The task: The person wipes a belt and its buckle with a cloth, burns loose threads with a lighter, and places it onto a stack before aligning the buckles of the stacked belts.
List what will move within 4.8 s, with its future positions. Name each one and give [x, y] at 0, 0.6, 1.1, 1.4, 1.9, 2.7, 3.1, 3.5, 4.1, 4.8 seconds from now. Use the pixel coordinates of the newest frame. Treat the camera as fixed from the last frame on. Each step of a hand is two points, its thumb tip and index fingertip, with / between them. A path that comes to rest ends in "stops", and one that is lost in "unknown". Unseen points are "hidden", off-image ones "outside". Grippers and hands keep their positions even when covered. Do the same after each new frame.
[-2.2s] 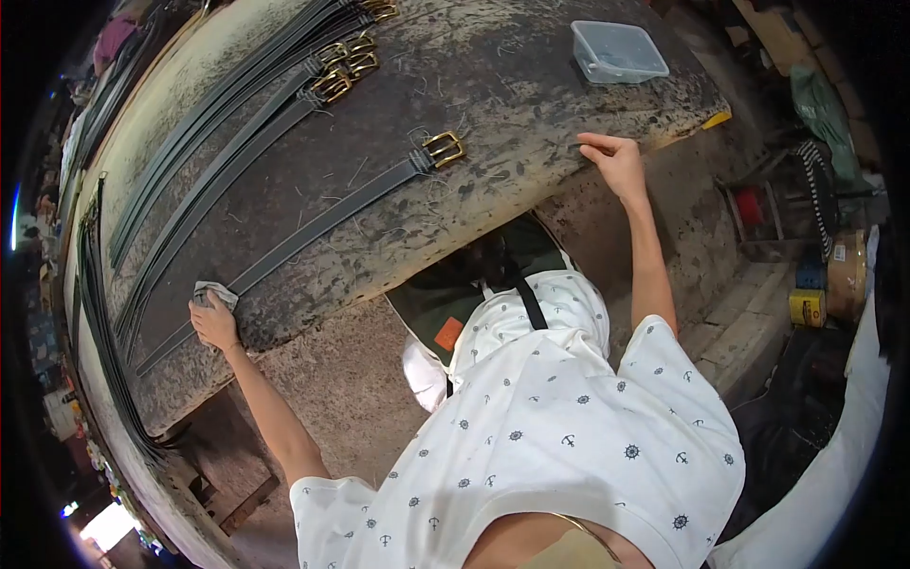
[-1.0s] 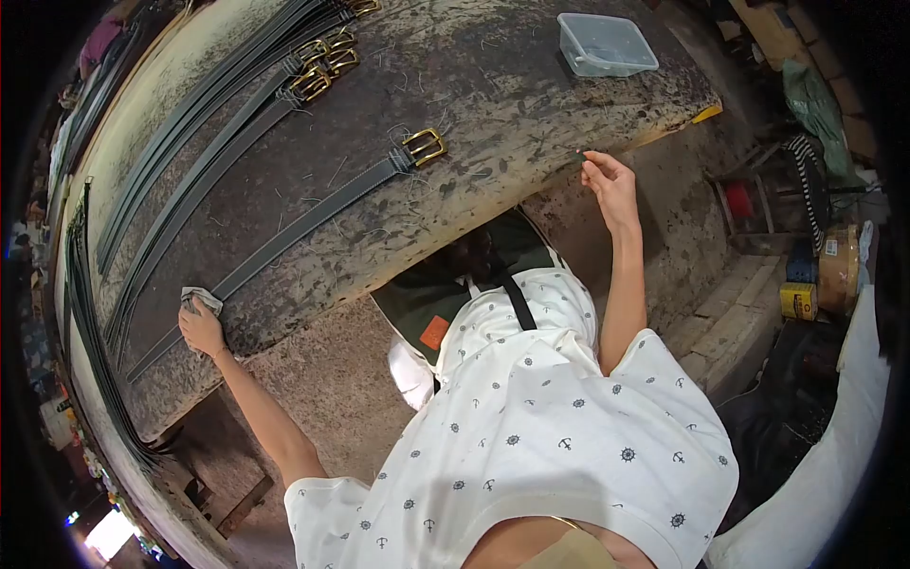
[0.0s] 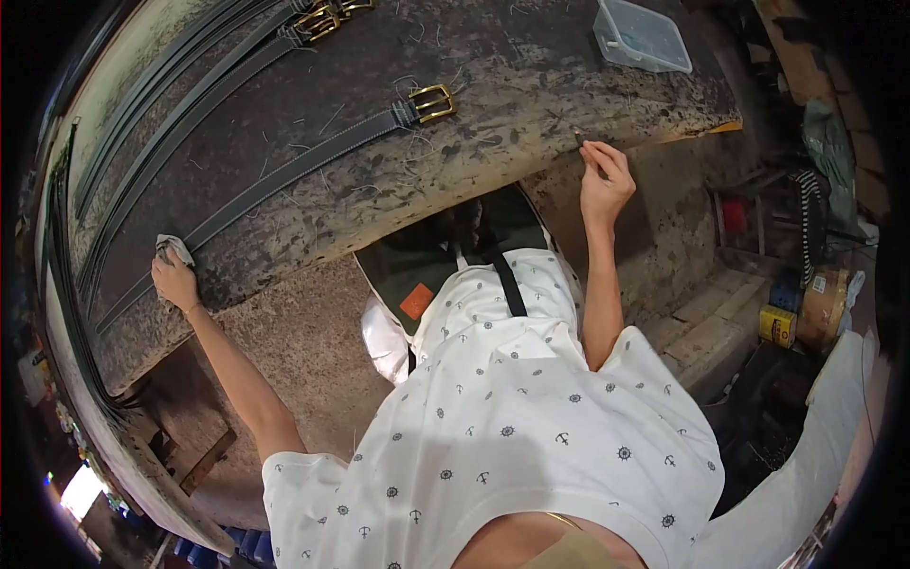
dark gray belt with brass buckle: [270, 185] [270, 185] [270, 185] [270, 185] [270, 185] [281, 199] [292, 203] [291, 208] [291, 208] [285, 204]
gray wiping cloth: [175, 249] [220, 236] [415, 169] [584, 123] [488, 104] [310, 125] stops
small glowing-tipped thread lighter: [580, 139] [613, 140] [617, 74] [626, 74] [630, 76] [457, 41] [410, 87] [406, 98] stops
left hand: [169, 248]/[156, 254] [221, 238]/[200, 243] [440, 186]/[442, 137] [598, 151]/[612, 110] [494, 113]/[500, 84] [406, 99]/[399, 95] [404, 111]/[396, 105] [404, 115]/[396, 107] [403, 114]/[394, 107] [399, 110]/[391, 106]
right hand: [589, 147]/[590, 139] [620, 145]/[623, 146] [623, 76]/[625, 76] [631, 78]/[634, 78] [634, 79]/[636, 81] [465, 47]/[465, 42] [426, 88]/[422, 80] [420, 99]/[413, 90] stops

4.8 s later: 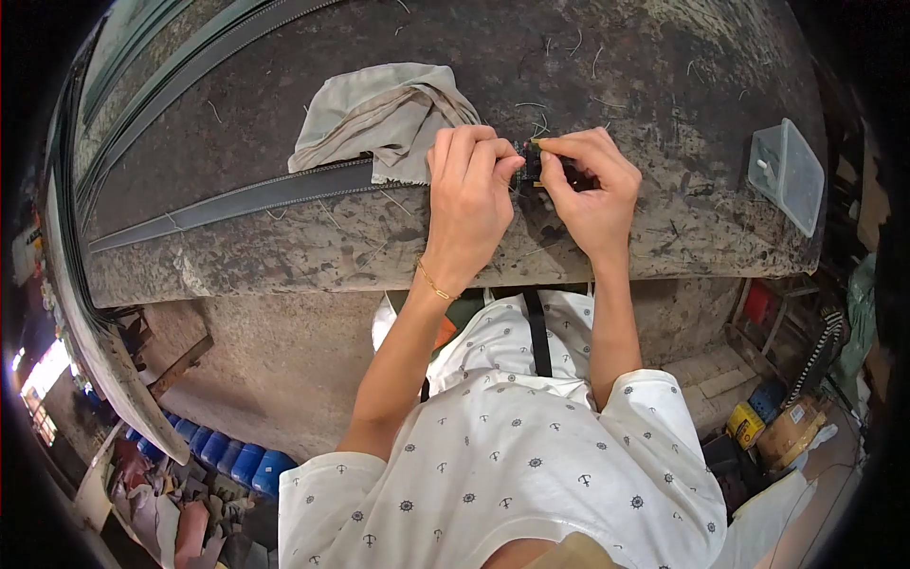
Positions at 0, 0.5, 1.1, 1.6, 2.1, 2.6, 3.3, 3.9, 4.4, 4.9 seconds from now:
dark gray belt with brass buckle: [320, 182] [305, 180] [291, 177] [283, 175] [294, 177] [317, 184] [317, 185] [305, 182] [288, 178] [287, 176]
small glowing-tipped thread lighter: [532, 147] [578, 131] [592, 175] [585, 176] [502, 192] [502, 185] [499, 188] [501, 188] [562, 185] [576, 187]
left hand: [514, 159]/[507, 152] [465, 166]/[453, 160] [499, 192]/[499, 185] [468, 197]/[463, 188] [468, 204]/[460, 199] [466, 204]/[461, 197] [469, 204]/[461, 198] [466, 202]/[457, 195] [460, 180]/[450, 164] [482, 185]/[478, 175]
right hand: [550, 155]/[548, 143] [584, 141]/[584, 125] [602, 185]/[598, 168] [589, 187]/[589, 169] [515, 199]/[521, 191] [514, 199]/[519, 186] [512, 199]/[513, 188] [515, 200]/[518, 188] [565, 195]/[569, 182] [578, 198]/[579, 186]

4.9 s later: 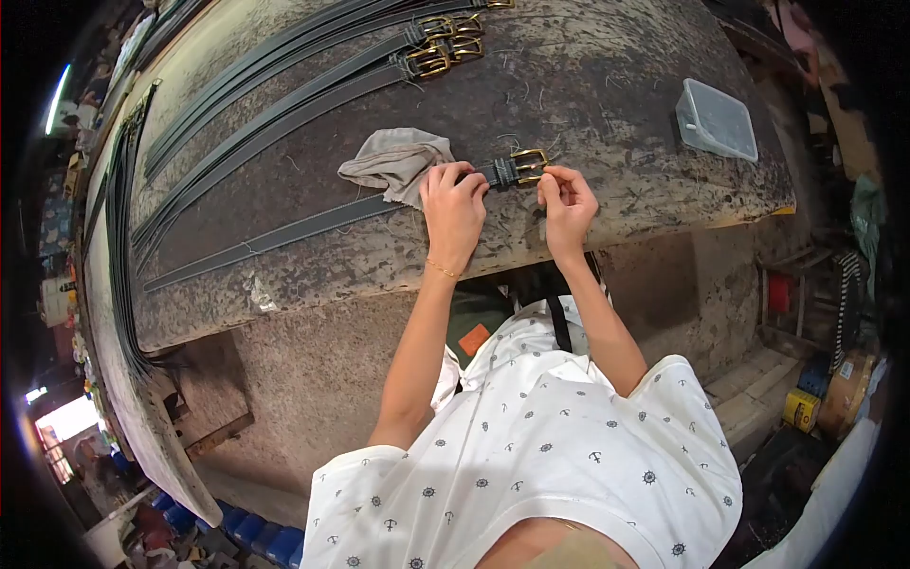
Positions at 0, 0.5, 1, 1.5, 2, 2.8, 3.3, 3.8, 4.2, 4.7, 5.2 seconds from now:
small glowing-tipped thread lighter: [540, 169] [542, 163] [522, 170] [518, 174] [516, 173] [520, 169] [516, 171] [519, 168] [529, 166] [528, 165] [537, 159]
left hand: [484, 185]/[480, 179] [487, 173]/[491, 154] [497, 185]/[505, 169] [496, 184]/[504, 168] [497, 185]/[504, 169] [495, 184]/[503, 169] [495, 185]/[501, 170] [495, 182]/[498, 171] [491, 180]/[487, 156] [490, 176]/[491, 167] [487, 177]/[492, 167]
right hand: [543, 175]/[542, 169] [547, 165]/[550, 156] [530, 175]/[532, 169] [525, 177]/[528, 170] [524, 179]/[527, 170] [528, 176]/[531, 168] [524, 178]/[528, 170] [526, 177]/[529, 170] [537, 171]/[538, 165] [535, 173]/[535, 161] [540, 164]/[541, 154]

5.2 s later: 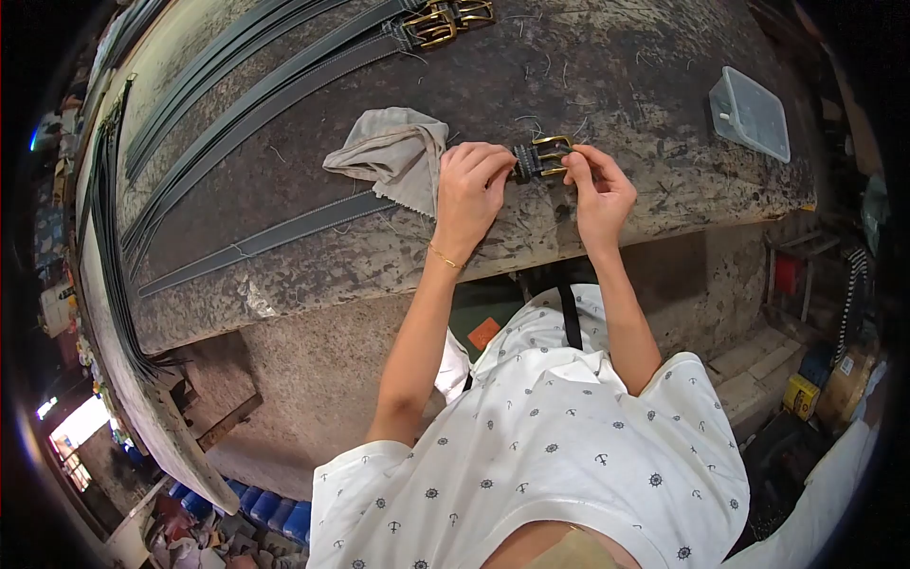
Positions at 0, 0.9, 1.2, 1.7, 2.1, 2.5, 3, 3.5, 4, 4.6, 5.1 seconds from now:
dark gray belt with brass buckle: [350, 208] [356, 205] [370, 204] [372, 205] [371, 204] [357, 205] [320, 220] [320, 220] [320, 220] [346, 220] [348, 221]
gray wiping cloth: [392, 155] [392, 155] [392, 155] [392, 155] [392, 155] [392, 155] [395, 149] [490, 188] [385, 171] [469, 151] [477, 156]
small glowing-tipped thread lighter: [564, 149] [514, 152] [513, 155] [516, 155] [515, 152] [510, 152] [545, 124] [586, 122] [584, 123] [641, 138] [638, 135]
left hand: [505, 169]/[511, 158] [489, 162]/[483, 153] [490, 165]/[484, 154] [490, 167]/[483, 153] [489, 167]/[484, 154] [487, 163]/[483, 153] [417, 171]/[405, 150] [490, 226]/[492, 220] [434, 162]/[425, 140] [539, 171]/[535, 139] [529, 180]/[544, 155]
right hand: [568, 156]/[569, 144] [518, 161]/[519, 154] [517, 163]/[514, 155] [520, 166]/[516, 156] [518, 162]/[515, 152] [516, 158]/[516, 150] [551, 130]/[549, 121] [599, 128]/[583, 120] [596, 132]/[580, 119] [648, 149]/[648, 138] [645, 146]/[640, 135]

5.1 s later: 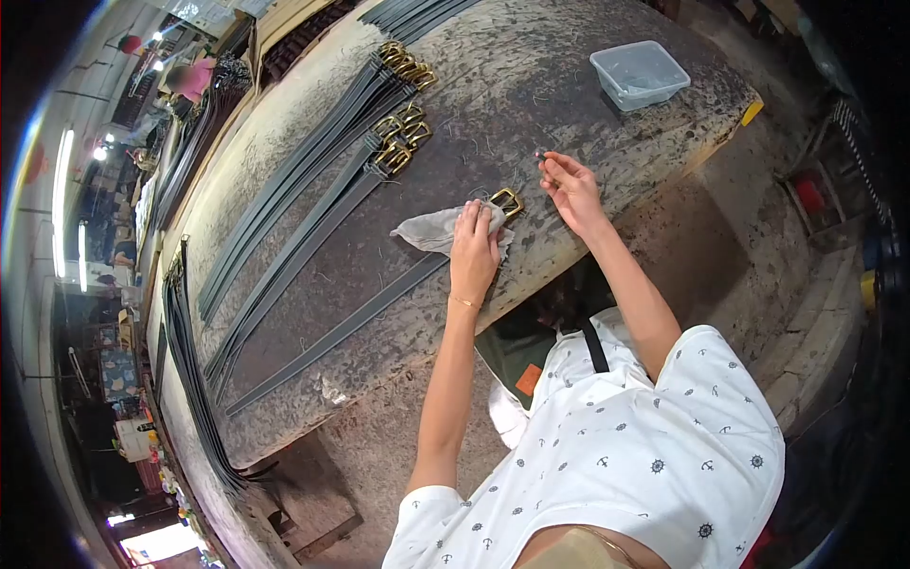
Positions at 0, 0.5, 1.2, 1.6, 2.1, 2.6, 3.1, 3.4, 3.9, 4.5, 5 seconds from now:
gray wiping cloth: [444, 229] [441, 232] [451, 231] [403, 222] [383, 228] [383, 228] [383, 228] [383, 228] [362, 224] [369, 224] [371, 223]
small glowing-tipped thread lighter: [542, 156] [544, 158] [537, 162] [534, 160] [534, 161] [533, 163] [531, 164] [583, 159] [637, 182] [638, 191] [663, 179]
left hand: [489, 232]/[489, 208] [496, 239]/[493, 228] [477, 228]/[474, 219] [415, 221]/[392, 209] [524, 241]/[491, 222] [521, 228]/[484, 208] [491, 237]/[465, 214] [469, 231]/[462, 231] [426, 220]/[408, 207] [419, 234]/[403, 223] [418, 235]/[403, 223]

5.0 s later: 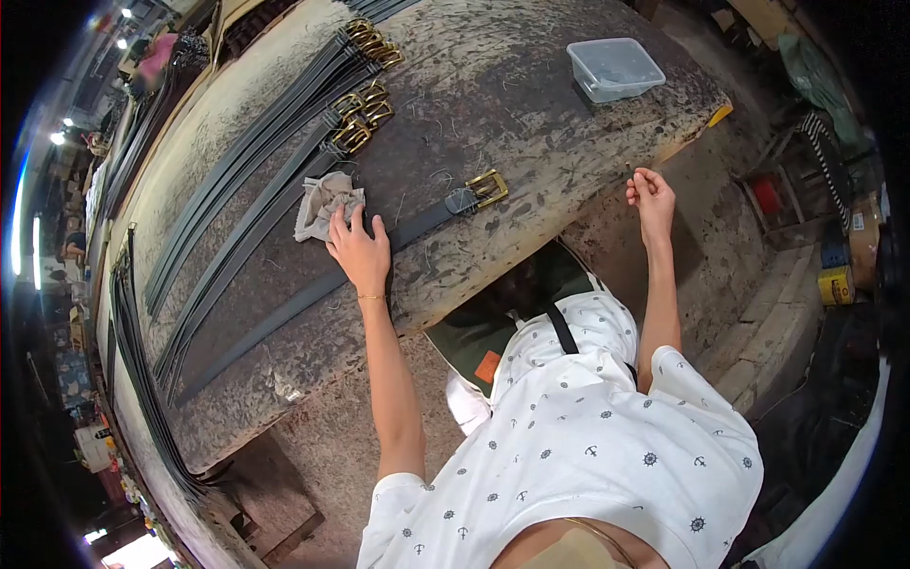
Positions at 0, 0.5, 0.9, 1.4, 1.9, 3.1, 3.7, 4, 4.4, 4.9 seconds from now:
small glowing-tipped thread lighter: [631, 171] [618, 171] [617, 166] [611, 184] [610, 169] [612, 172] [615, 172] [609, 170] [655, 166] [618, 176]
right hand: [634, 172]/[631, 169] [624, 174]/[621, 169] [622, 171]/[621, 165] [617, 176]/[622, 181] [617, 177]/[612, 169] [619, 174]/[619, 166] [618, 176]/[618, 169] [617, 172]/[618, 166] [651, 173]/[647, 167] [618, 181]/[632, 189]

